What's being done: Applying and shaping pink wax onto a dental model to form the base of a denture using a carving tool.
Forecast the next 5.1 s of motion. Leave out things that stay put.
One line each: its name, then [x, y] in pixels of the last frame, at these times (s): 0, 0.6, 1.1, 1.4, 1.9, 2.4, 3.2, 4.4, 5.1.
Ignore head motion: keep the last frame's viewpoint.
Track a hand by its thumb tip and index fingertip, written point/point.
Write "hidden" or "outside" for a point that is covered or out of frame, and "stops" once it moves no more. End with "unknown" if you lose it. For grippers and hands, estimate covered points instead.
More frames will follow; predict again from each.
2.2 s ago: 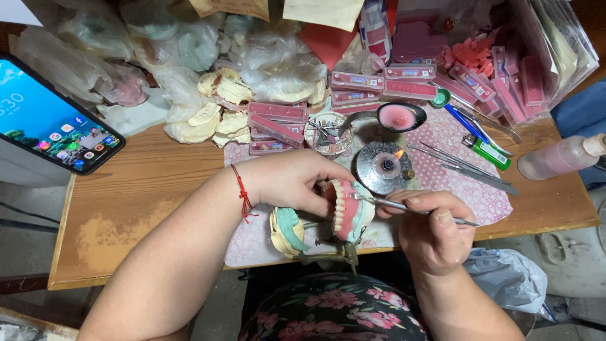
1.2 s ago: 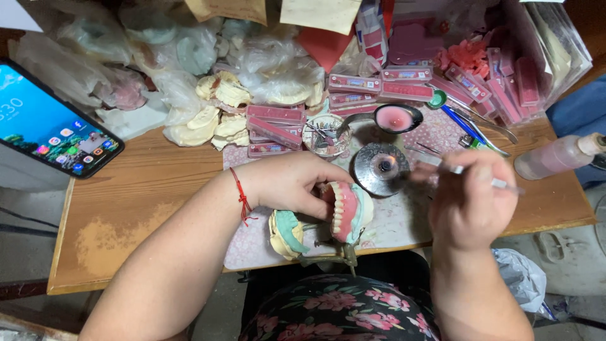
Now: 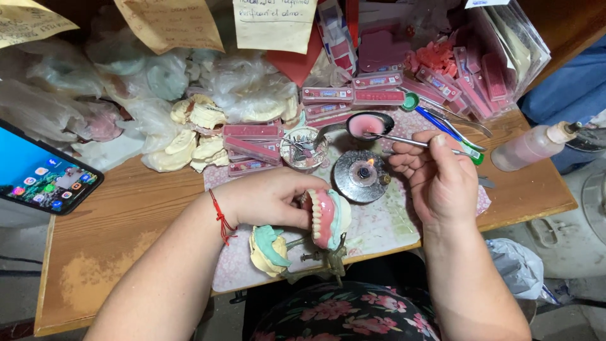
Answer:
metal wax carving tool: [419, 144] [421, 167] [418, 194] [392, 209] [396, 221] [395, 223] [397, 221] [356, 243] [370, 250]
left hand: [314, 227]/[332, 203] [313, 229]/[324, 211] [306, 225]/[321, 219] [311, 228]/[332, 217] [313, 226]/[338, 212] [311, 227]/[336, 213] [324, 234]/[329, 218] stops
right hand: [438, 142]/[417, 138] [435, 161]/[418, 161] [442, 189]/[423, 191] [414, 203]/[394, 205] [414, 222]/[397, 217] [414, 225]/[395, 221] [418, 223]/[397, 221] [378, 289]/[364, 264] [389, 271]/[377, 269]

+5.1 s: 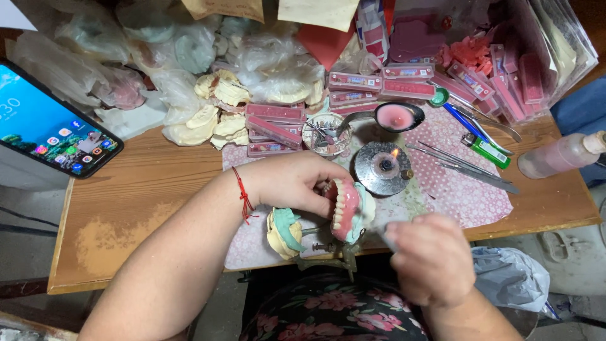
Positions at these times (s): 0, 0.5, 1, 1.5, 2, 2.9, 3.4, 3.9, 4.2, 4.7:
dental model with pink wax denture on articulator: [347, 210] [348, 208] [350, 206] [347, 198] stops
metal wax carving tool: [388, 241] [434, 181] [436, 177] [452, 166] [454, 145] [448, 142] [443, 167] [447, 183] [423, 201] [424, 208]
left hand: [335, 216]/[350, 210] [352, 230]/[362, 214] [356, 224]/[364, 212] [353, 219]/[356, 212] [334, 198]/[339, 192] [336, 200]/[337, 193] [334, 202]/[338, 194] [334, 202]/[340, 193] [338, 204]/[345, 193] [331, 201]/[349, 198]
right hand: [407, 264]/[393, 261] [439, 183]/[431, 176] [444, 178]/[432, 171] [454, 168]/[448, 159] [465, 145]/[448, 138] [469, 144]/[445, 136] [462, 164]/[443, 162] [467, 182]/[444, 179] [442, 205]/[419, 199] [437, 213]/[420, 206]

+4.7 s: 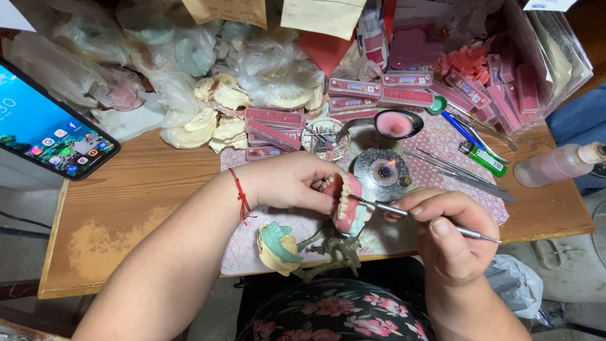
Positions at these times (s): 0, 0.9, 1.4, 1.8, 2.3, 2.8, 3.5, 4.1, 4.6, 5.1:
metal wax carving tool: [423, 218] [423, 219] [414, 233] [417, 226] [418, 219] [414, 212] [407, 207] [411, 207] [407, 219] [415, 220]
left hand: [330, 208]/[348, 206] [336, 210]/[360, 194] [342, 211]/[360, 202] [342, 210]/[359, 201] [332, 209]/[345, 202] [335, 212]/[342, 202] [342, 222]/[346, 213] [341, 216]/[351, 205] [344, 222]/[352, 211] [343, 220]/[351, 207]
right hand: [436, 223]/[419, 216] [437, 225]/[420, 217] [422, 241]/[404, 233] [428, 233]/[407, 225] [441, 224]/[417, 215] [440, 217]/[410, 213] [433, 207]/[408, 205] [432, 207]/[409, 202] [430, 226]/[405, 218] [437, 227]/[410, 217]

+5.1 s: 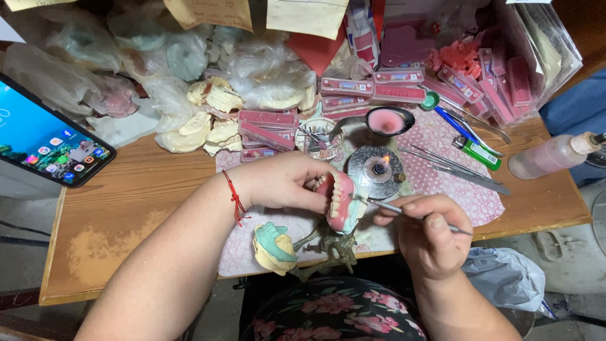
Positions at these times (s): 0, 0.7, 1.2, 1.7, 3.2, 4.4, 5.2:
dental model with pink wax denture on articulator: [342, 203] [341, 202] [344, 203] [343, 204] [323, 210] [358, 240] [349, 209]
metal wax carving tool: [410, 215] [406, 213] [406, 240] [398, 227] [437, 203] [434, 181] [432, 179]
left hand: [338, 218]/[346, 205] [328, 211]/[337, 199] [342, 212]/[342, 214] [339, 212]/[342, 211] [309, 220]/[308, 187] [339, 242]/[364, 217] [329, 212]/[345, 191]
right hand: [431, 221]/[404, 213] [428, 227]/[395, 210] [428, 255]/[397, 235] [415, 257]/[388, 223] [429, 204]/[426, 178] [449, 177]/[432, 176] [447, 176]/[430, 173]

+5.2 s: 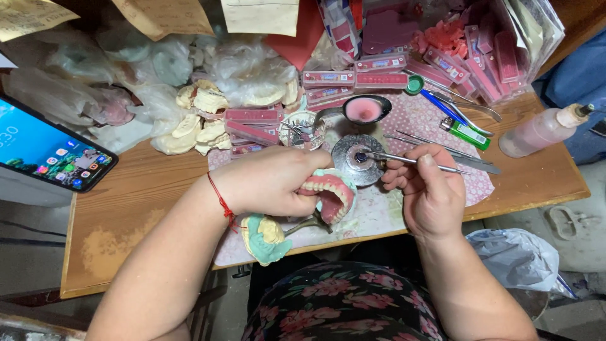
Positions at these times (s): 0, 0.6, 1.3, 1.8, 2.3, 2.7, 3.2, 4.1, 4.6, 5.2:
dental model with pink wax denture on articulator: [328, 196] [331, 210] [324, 209] [323, 207] [324, 208] [323, 209] [318, 209] [319, 209] stops
metal wax carving tool: [413, 162] [413, 159] [410, 158] [402, 201] [401, 218] [430, 186] [422, 119] [419, 123] [414, 121] [416, 169]
left hand: [307, 200]/[325, 179] [306, 210]/[328, 188] [304, 215]/[342, 188] [299, 210]/[339, 195] [297, 211]/[336, 196] [297, 211]/[335, 197] [297, 211]/[337, 195] [301, 216]/[342, 188] [302, 217]/[343, 189] [302, 216]/[342, 193]
right hand: [427, 158]/[411, 156] [423, 156]/[413, 154] [434, 153]/[416, 153] [420, 191]/[405, 196] [410, 220]/[398, 215] [445, 178]/[428, 181] [438, 111]/[420, 110] [438, 117]/[417, 118] [440, 119]/[417, 118] [436, 163]/[413, 165]

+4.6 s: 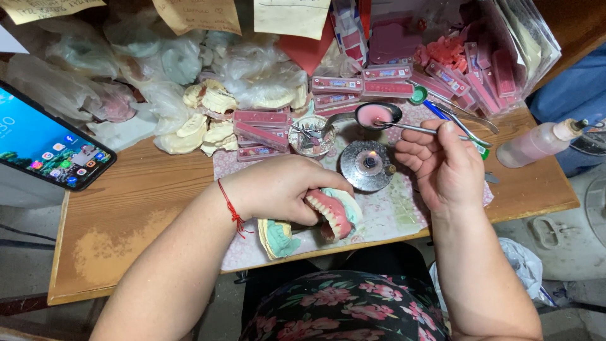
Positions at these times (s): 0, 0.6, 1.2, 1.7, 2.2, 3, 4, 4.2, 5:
metal wax carving tool: [422, 130] [426, 176] [403, 207] [404, 207] [400, 205] [402, 220] [370, 239] [369, 246] [371, 240]
left hand: [315, 220]/[356, 193] [315, 219]/[355, 197] [316, 220]/[358, 196] [315, 217]/[350, 205] [315, 217]/[351, 204] [314, 218]/[357, 196] stops
right hand: [448, 128]/[426, 127] [446, 171]/[423, 172] [425, 199]/[400, 200] [422, 198]/[404, 203] [420, 197]/[399, 200] [431, 218]/[403, 217] [387, 280]/[378, 257] [385, 282]/[374, 264] [395, 273]/[381, 255]

